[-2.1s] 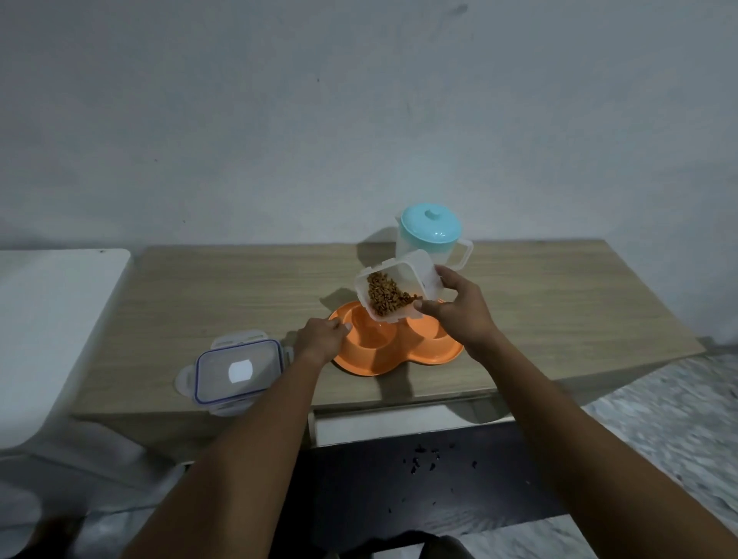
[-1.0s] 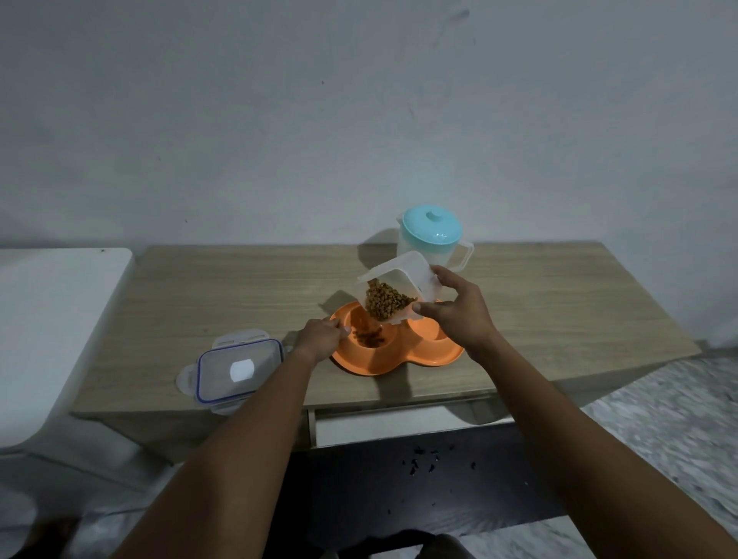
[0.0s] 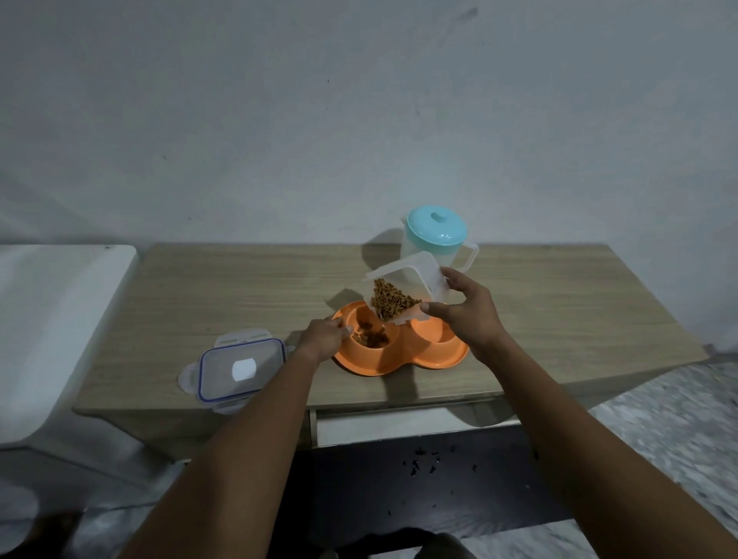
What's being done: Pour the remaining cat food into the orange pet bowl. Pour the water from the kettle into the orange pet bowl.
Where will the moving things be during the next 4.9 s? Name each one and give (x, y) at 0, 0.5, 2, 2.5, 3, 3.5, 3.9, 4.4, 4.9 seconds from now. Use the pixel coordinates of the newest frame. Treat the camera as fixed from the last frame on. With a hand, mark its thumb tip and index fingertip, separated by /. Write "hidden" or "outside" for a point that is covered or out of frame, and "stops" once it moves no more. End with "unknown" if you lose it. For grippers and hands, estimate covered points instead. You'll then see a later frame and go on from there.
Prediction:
clear plastic food container: (406, 287) (406, 286) (340, 264) stops
clear pitcher with turquoise lid: (434, 242) (434, 242) (434, 242) (434, 242) (437, 241) (456, 242) (481, 265) (497, 299) (505, 306)
left hand: (351, 328)/(339, 320) (351, 327)/(340, 321) (350, 324)/(346, 322) (343, 327)/(341, 336) (347, 325)/(338, 326) (346, 325)/(336, 327) (347, 327)/(339, 333) stops
right hand: (422, 306)/(439, 269) (422, 307)/(438, 270) (360, 268)/(369, 271) (439, 242)/(436, 237) (454, 222)/(461, 244) (468, 225)/(473, 241) (505, 230)/(506, 258) (493, 258)/(508, 283) (482, 268)/(517, 290)

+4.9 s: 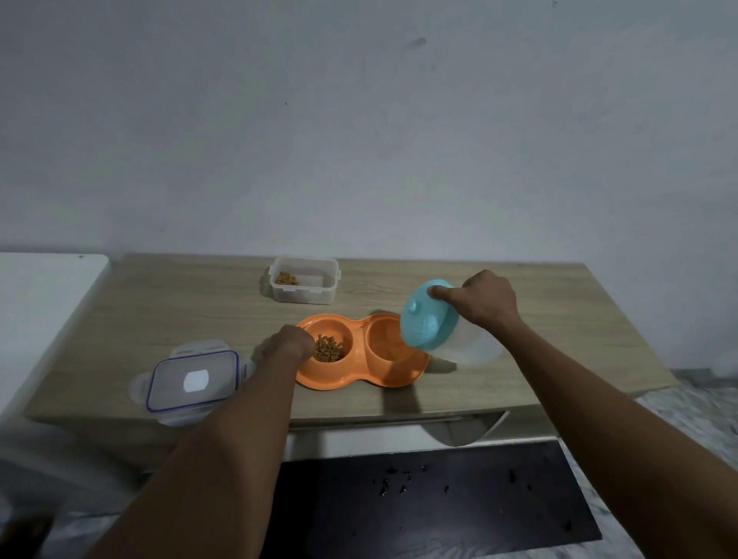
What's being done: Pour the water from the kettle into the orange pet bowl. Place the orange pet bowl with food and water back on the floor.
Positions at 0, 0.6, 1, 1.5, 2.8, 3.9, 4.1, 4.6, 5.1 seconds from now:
clear pitcher with turquoise lid: (450, 325) (459, 321) (459, 320) (459, 318) (453, 306) (377, 269) stops
orange double pet bowl: (360, 350) (360, 350) (360, 350) (360, 350) (360, 350) (360, 350) (357, 351) (369, 353) (515, 359)
left hand: (303, 341)/(299, 343) (303, 343)/(299, 346) (302, 341)/(298, 343) (302, 341)/(298, 344) (301, 341)/(298, 347) (302, 334)/(298, 335) (306, 332)/(297, 335) (319, 341)/(314, 346) (484, 335)/(469, 331)
right hand: (430, 286)/(463, 309) (439, 283)/(473, 304) (439, 282)/(471, 303) (439, 278)/(473, 299) (464, 266)/(489, 295) (423, 272)/(419, 290) (422, 324)/(414, 342) (427, 347)/(425, 352) (579, 359)/(568, 365)

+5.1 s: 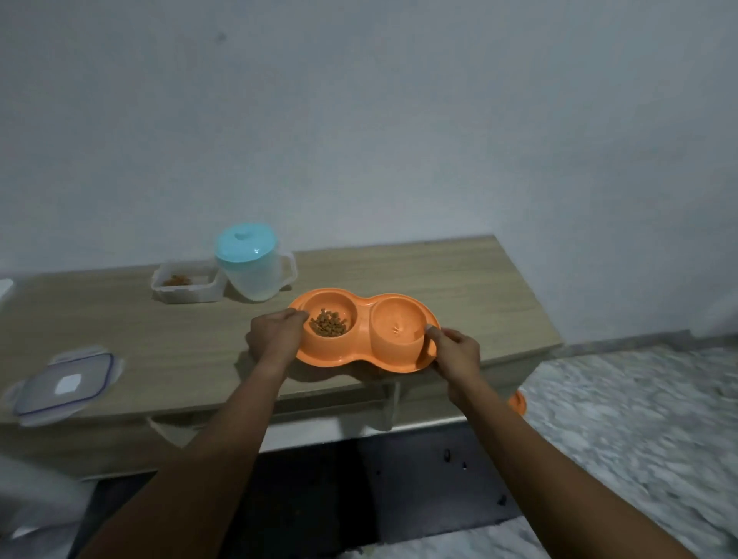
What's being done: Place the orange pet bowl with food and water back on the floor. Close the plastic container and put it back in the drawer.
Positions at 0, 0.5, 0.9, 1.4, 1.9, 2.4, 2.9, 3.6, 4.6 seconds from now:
orange double pet bowl: (364, 331) (606, 322) (697, 313) (680, 324) (589, 376) (557, 396) stops
left hand: (307, 309)/(302, 308) (562, 303)/(542, 298) (662, 285)/(635, 280) (660, 308)/(642, 305) (575, 371)/(566, 370) (545, 394)/(535, 390) (589, 337)/(580, 332) (522, 292)/(505, 280) (72, 382)/(71, 372)
right hand: (425, 324)/(430, 332) (691, 321)/(688, 328) outside outside (621, 369)/(619, 368) (584, 388)/(582, 388) (615, 347)/(609, 345) (552, 283)/(543, 276) (132, 365)/(138, 368)

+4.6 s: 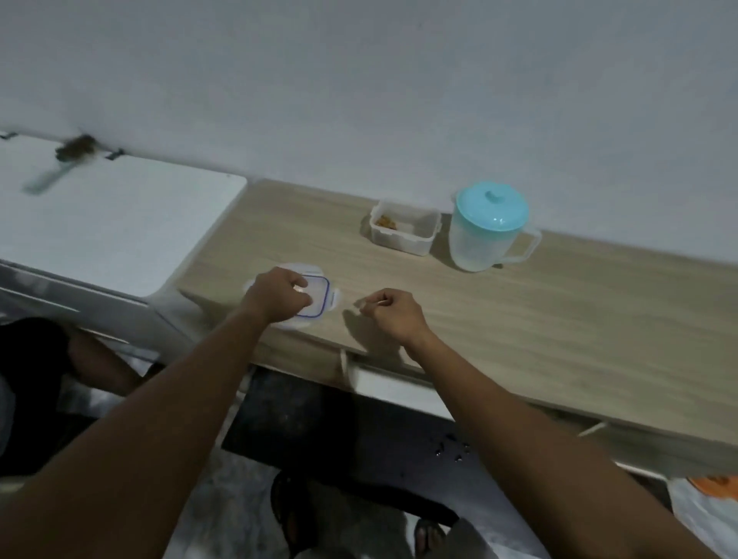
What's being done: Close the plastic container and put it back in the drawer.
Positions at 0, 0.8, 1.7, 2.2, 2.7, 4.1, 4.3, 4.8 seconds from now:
clear plastic food container: (405, 227) (405, 227) (391, 235) (368, 263) stops
clear container lid with blue seal: (295, 295) (356, 205) (393, 224) (371, 253) stops
left hand: (309, 302)/(304, 289) (313, 197)/(316, 194) (362, 230)/(359, 212) (339, 250)/(333, 236) (340, 257)/(337, 254) (339, 275)/(355, 231) (340, 278)/(353, 221) (354, 284)/(342, 261)
right hand: (360, 305)/(363, 309) (395, 216)/(396, 215) (409, 238)/(425, 232) (393, 271)/(418, 263) (391, 276)/(391, 261) (377, 290)/(392, 239) (374, 288)/(394, 231) (373, 284)/(395, 263)

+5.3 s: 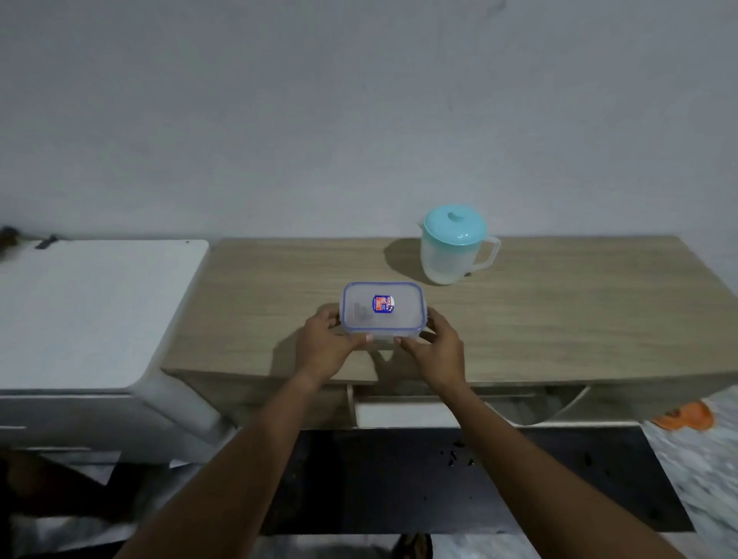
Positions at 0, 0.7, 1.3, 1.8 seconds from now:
clear plastic food container: (383, 316) (389, 408) (416, 454) (407, 409)
clear container lid with blue seal: (383, 305) (389, 392) (416, 440) (406, 402)
left hand: (372, 340)/(350, 315) (369, 451)/(337, 393) (396, 491)/(373, 447) (396, 433)/(386, 409)
right hand: (392, 340)/(413, 310) (399, 447)/(435, 394) (434, 492)/(455, 447) (419, 428)/(429, 407)

